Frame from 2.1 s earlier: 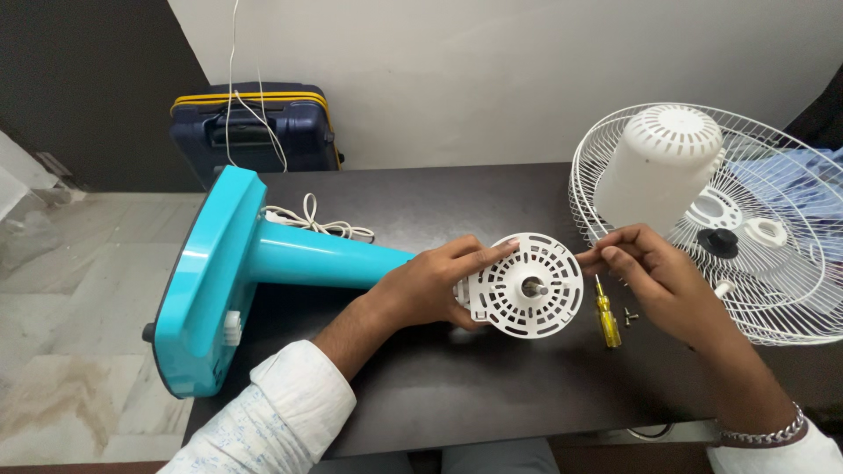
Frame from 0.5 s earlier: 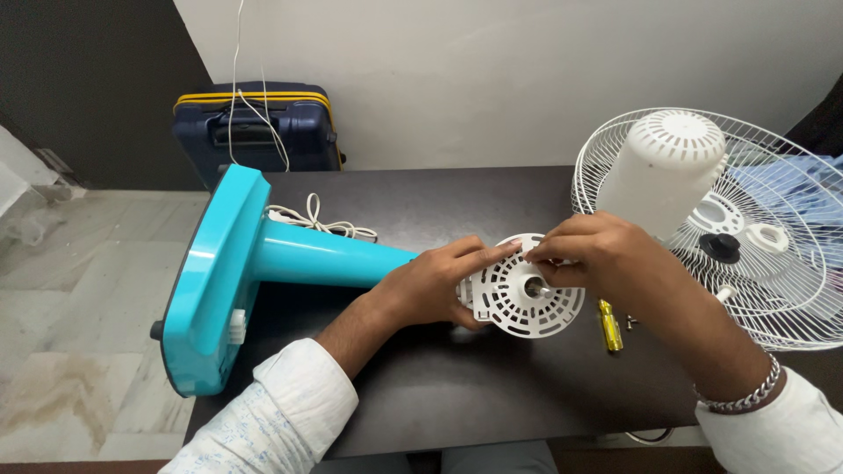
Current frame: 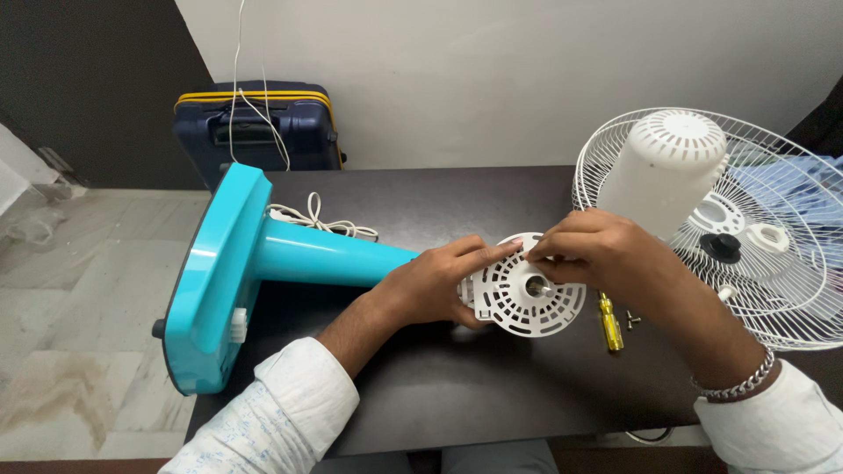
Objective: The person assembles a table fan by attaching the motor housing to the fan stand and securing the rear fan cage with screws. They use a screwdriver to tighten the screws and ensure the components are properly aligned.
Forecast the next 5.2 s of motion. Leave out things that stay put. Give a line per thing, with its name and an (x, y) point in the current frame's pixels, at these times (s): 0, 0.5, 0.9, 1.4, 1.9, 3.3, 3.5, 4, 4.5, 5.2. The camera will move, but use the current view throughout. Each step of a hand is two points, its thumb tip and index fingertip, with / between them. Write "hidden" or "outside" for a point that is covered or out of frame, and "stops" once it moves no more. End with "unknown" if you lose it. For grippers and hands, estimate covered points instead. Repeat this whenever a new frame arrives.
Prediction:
right hand: (541, 275)/(534, 254) (541, 277)/(537, 258) (541, 273)/(538, 257) (538, 272)/(539, 257) (538, 274)/(539, 258) (616, 267)/(624, 250) (581, 282)/(577, 256) (545, 276)/(533, 255) (546, 276)/(535, 262) (551, 265)/(540, 255)

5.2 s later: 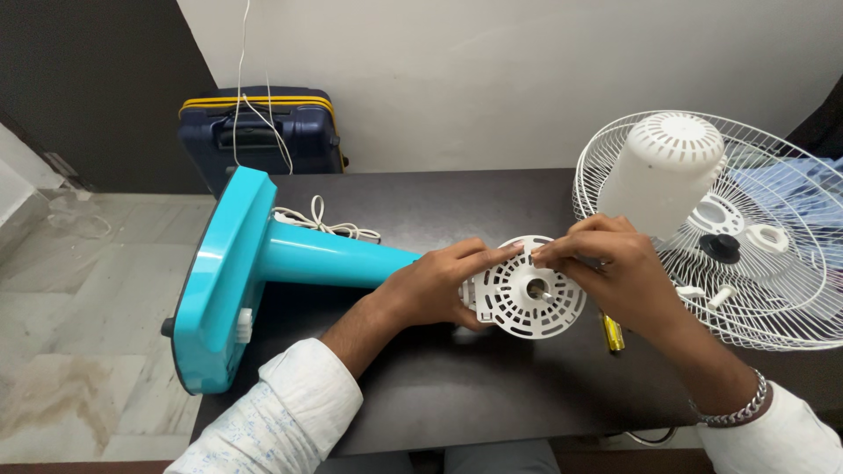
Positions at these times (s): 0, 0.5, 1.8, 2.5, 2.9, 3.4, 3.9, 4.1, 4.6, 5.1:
yellow screwdriver: (611, 327) (611, 327) (611, 327) (611, 327) (611, 327) (611, 327) (611, 327) (611, 327) (609, 323) (629, 298)
right hand: (551, 266)/(540, 256) (548, 269)/(537, 259) (549, 276)/(530, 261) (545, 277)/(541, 256) (549, 272)/(554, 246) (546, 279)/(546, 261) (602, 307)/(621, 298) (594, 328)/(610, 305) (599, 340)/(606, 315) (640, 290)/(618, 278)

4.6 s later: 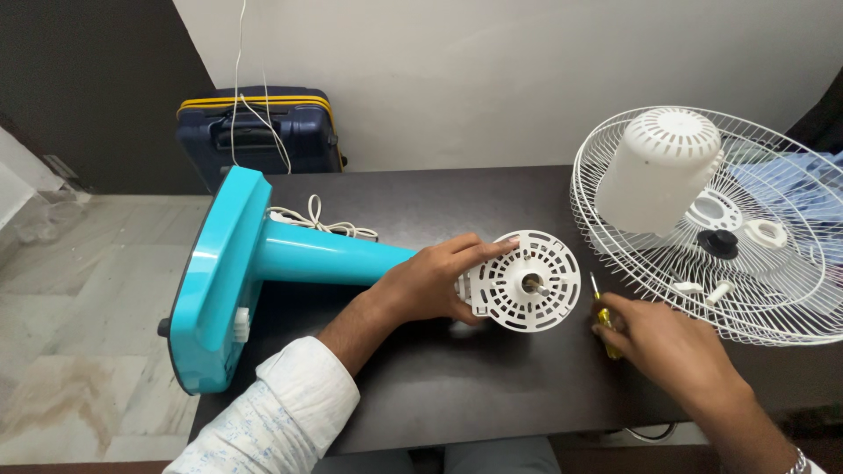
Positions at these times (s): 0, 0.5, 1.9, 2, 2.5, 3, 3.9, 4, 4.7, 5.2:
yellow screwdriver: (605, 317) (625, 292) (587, 271) (586, 271) (566, 259) (544, 252) (552, 252) (550, 254) (550, 265) (538, 270)
right hand: (597, 336)/(605, 311) (638, 285)/(616, 274) (573, 272)/(587, 260) (571, 271)/(586, 259) (552, 266)/(563, 244) (540, 264)/(562, 224) (564, 254)/(573, 216) (563, 257)/(573, 218) (566, 267)/(586, 231) (557, 271)/(570, 242)

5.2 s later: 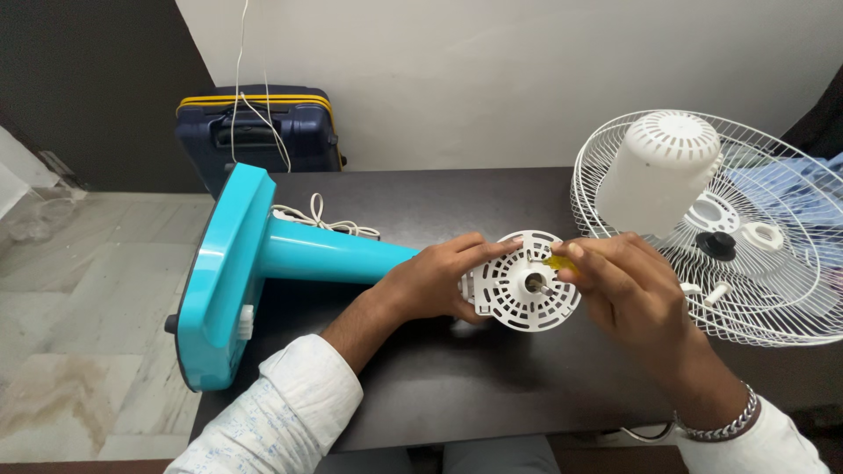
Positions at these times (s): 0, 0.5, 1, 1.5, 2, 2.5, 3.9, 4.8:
yellow screwdriver: (565, 263) (566, 260) (566, 258) (573, 261) (598, 262) (564, 260) (571, 252) (557, 259)
right hand: (561, 272)/(575, 242) (559, 271)/(573, 242) (558, 268)/(575, 237) (563, 273)/(582, 243) (601, 271)/(638, 228) (559, 271)/(545, 249) (548, 258)/(537, 242) (545, 273)/(532, 249)

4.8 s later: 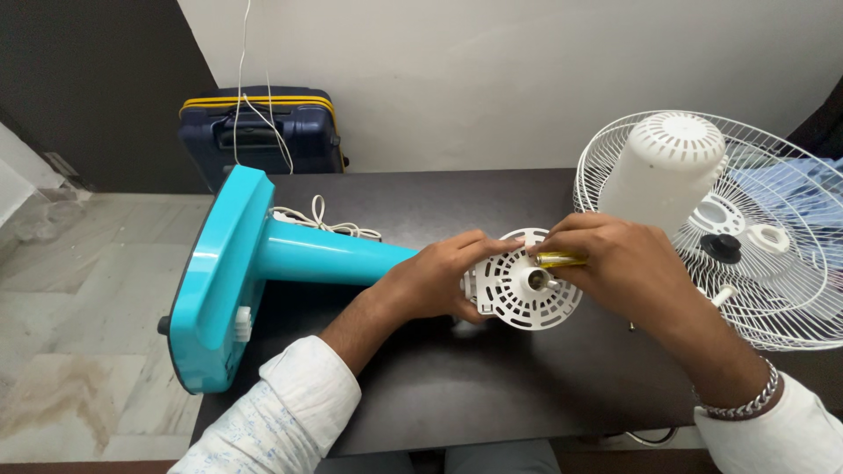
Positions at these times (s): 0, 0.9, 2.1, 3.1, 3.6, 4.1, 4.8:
yellow screwdriver: (558, 259) (550, 250) (546, 248) (547, 255) (552, 235) (552, 215) (572, 216)
left hand: (482, 317)/(522, 246) (487, 314)/(515, 242) (486, 309)/(513, 234) (484, 310)/(515, 237) (490, 309)/(511, 231) (494, 303)/(507, 219) (498, 330)/(528, 240)
right hand: (547, 274)/(533, 250) (541, 264)/(536, 242) (541, 259)/(538, 236) (541, 261)/(529, 242) (546, 246)/(534, 229) (535, 232)/(519, 206) (544, 224)/(538, 214)

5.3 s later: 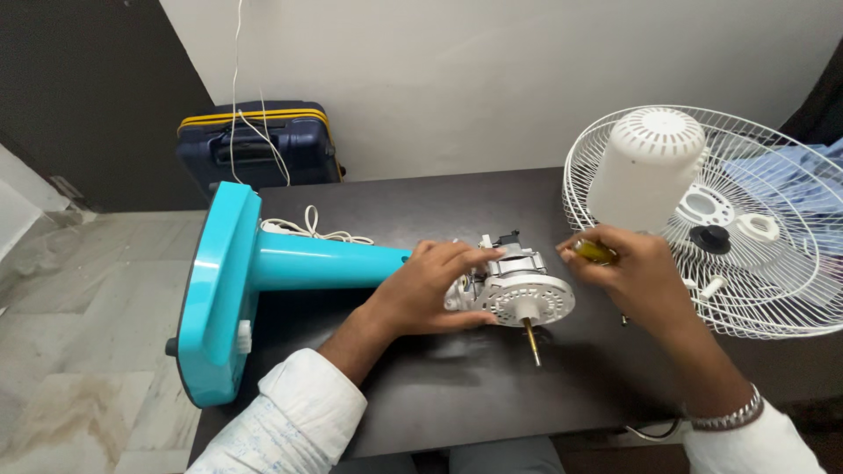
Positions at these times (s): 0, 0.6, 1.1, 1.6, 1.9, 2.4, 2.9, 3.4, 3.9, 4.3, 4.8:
turquoise fan stand with white motor head: (325, 265) (302, 265) (282, 281) (324, 271) (338, 268) (334, 264) (332, 264) (325, 264) (329, 270) (335, 283) (336, 276)
yellow screwdriver: (591, 250) (695, 401) (634, 388) (568, 318) (583, 319) (583, 319) (583, 319) (583, 319) (583, 319) hidden hidden
left hand: (489, 323)/(499, 255) (443, 280)/(430, 278) (418, 295)/(401, 299) (465, 325)/(460, 284) (480, 321)/(469, 274) (472, 312)/(466, 282) (472, 310)/(464, 283) (456, 316)/(459, 281) (464, 300)/(469, 261) (468, 277)/(469, 255) (463, 314)/(483, 266)
right hand: (568, 258)/(570, 242) (663, 413)/(635, 378) (620, 394)/(619, 337) (574, 309)/(570, 280) (568, 256)/(576, 241) (545, 273)/(540, 258) (531, 298)/(540, 260) (543, 295)/(554, 260) (566, 268)/(572, 259) (550, 269)/(561, 269) (551, 261)/(566, 259)

